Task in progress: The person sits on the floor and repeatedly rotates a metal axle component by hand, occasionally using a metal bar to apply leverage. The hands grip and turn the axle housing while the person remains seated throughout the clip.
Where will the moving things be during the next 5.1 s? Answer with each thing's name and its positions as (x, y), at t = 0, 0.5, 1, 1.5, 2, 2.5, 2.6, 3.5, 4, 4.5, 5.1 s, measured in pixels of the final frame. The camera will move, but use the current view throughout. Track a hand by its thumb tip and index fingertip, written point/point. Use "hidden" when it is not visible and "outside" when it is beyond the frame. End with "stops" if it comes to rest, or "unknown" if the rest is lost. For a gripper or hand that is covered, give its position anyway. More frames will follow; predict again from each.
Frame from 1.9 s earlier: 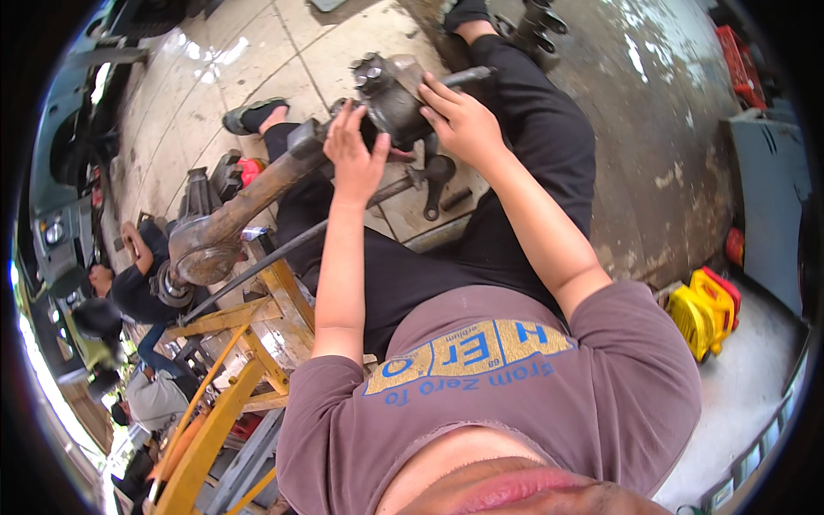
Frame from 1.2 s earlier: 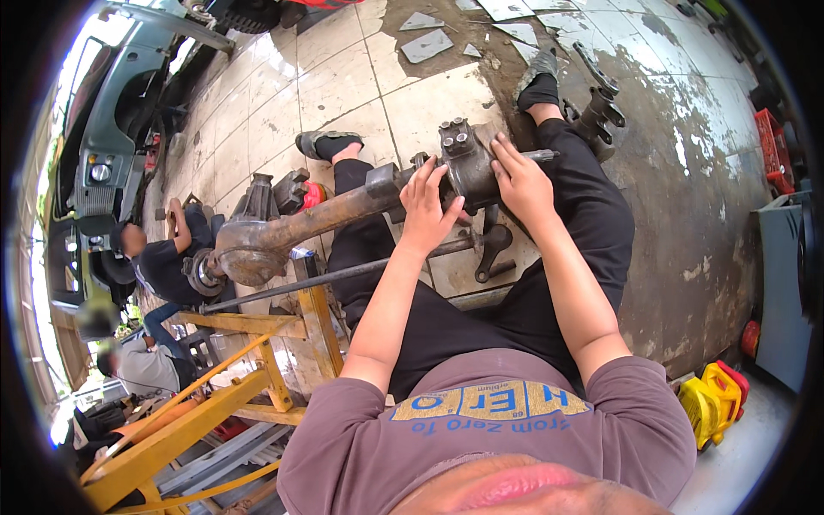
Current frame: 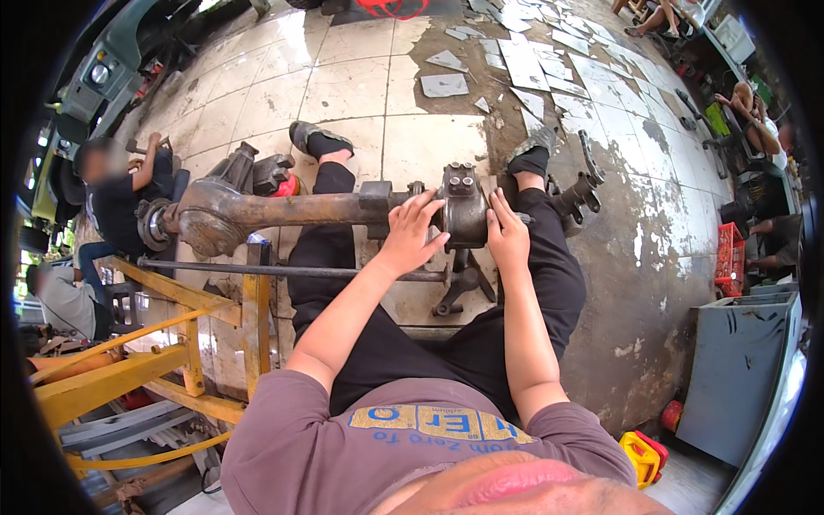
left hand: (446, 238)/(441, 202) (445, 238)/(442, 202) (445, 239)/(441, 203) (445, 239)/(441, 203) (446, 234)/(444, 201) (439, 235)/(435, 200) (439, 233)/(436, 198) (440, 228)/(436, 195) (439, 222)/(440, 199) (435, 238)/(432, 217) (436, 240)/(426, 220)

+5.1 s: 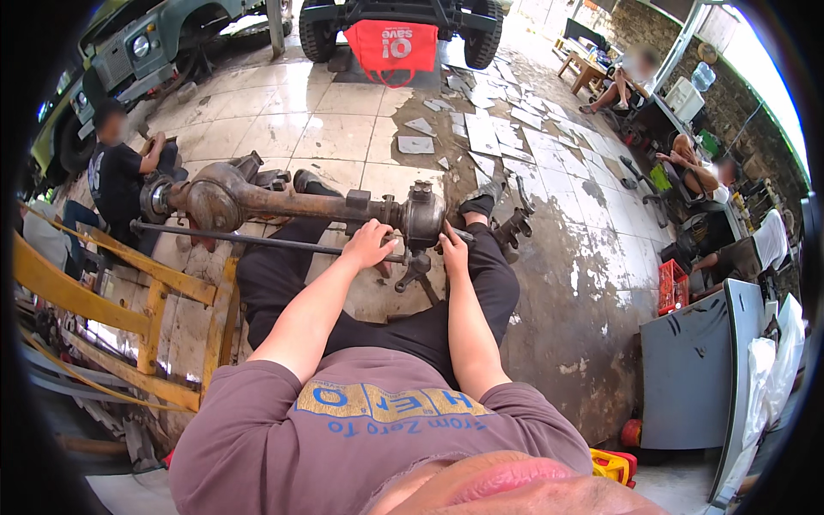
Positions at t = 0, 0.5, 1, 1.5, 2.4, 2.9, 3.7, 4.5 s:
left hand: (398, 242)/(392, 230) (394, 246)/(386, 233) (389, 225)/(392, 206) (401, 223)/(405, 206) (405, 217)/(408, 200) (399, 235)/(412, 216) stops
right hand: (440, 233)/(445, 221) (436, 226)/(439, 213) (439, 241)/(439, 223) (447, 240)/(448, 222) (462, 214)/(451, 205) (446, 235)/(448, 220) (442, 220)/(443, 211) (443, 220)/(441, 211)

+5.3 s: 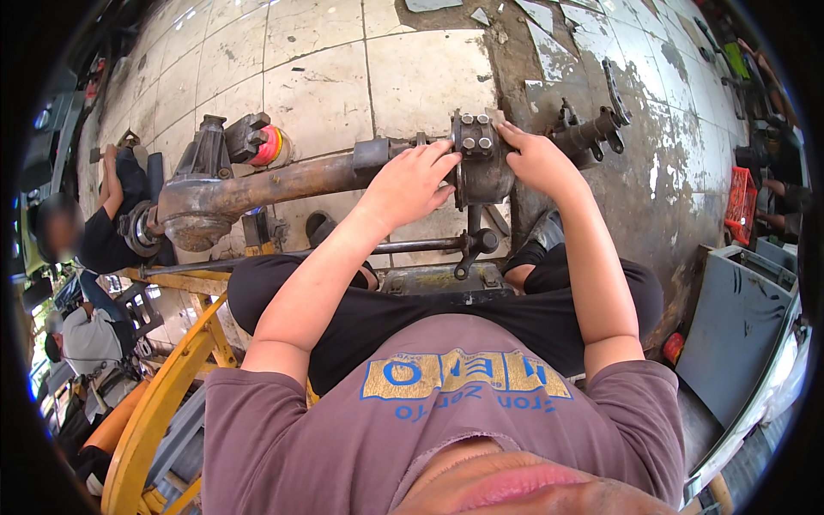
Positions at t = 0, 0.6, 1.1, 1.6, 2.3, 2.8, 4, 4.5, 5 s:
small piece of sandpaper: (497, 121) (503, 127) (501, 129) (501, 120) (515, 129) (502, 126) (497, 120) (501, 123) (499, 129)

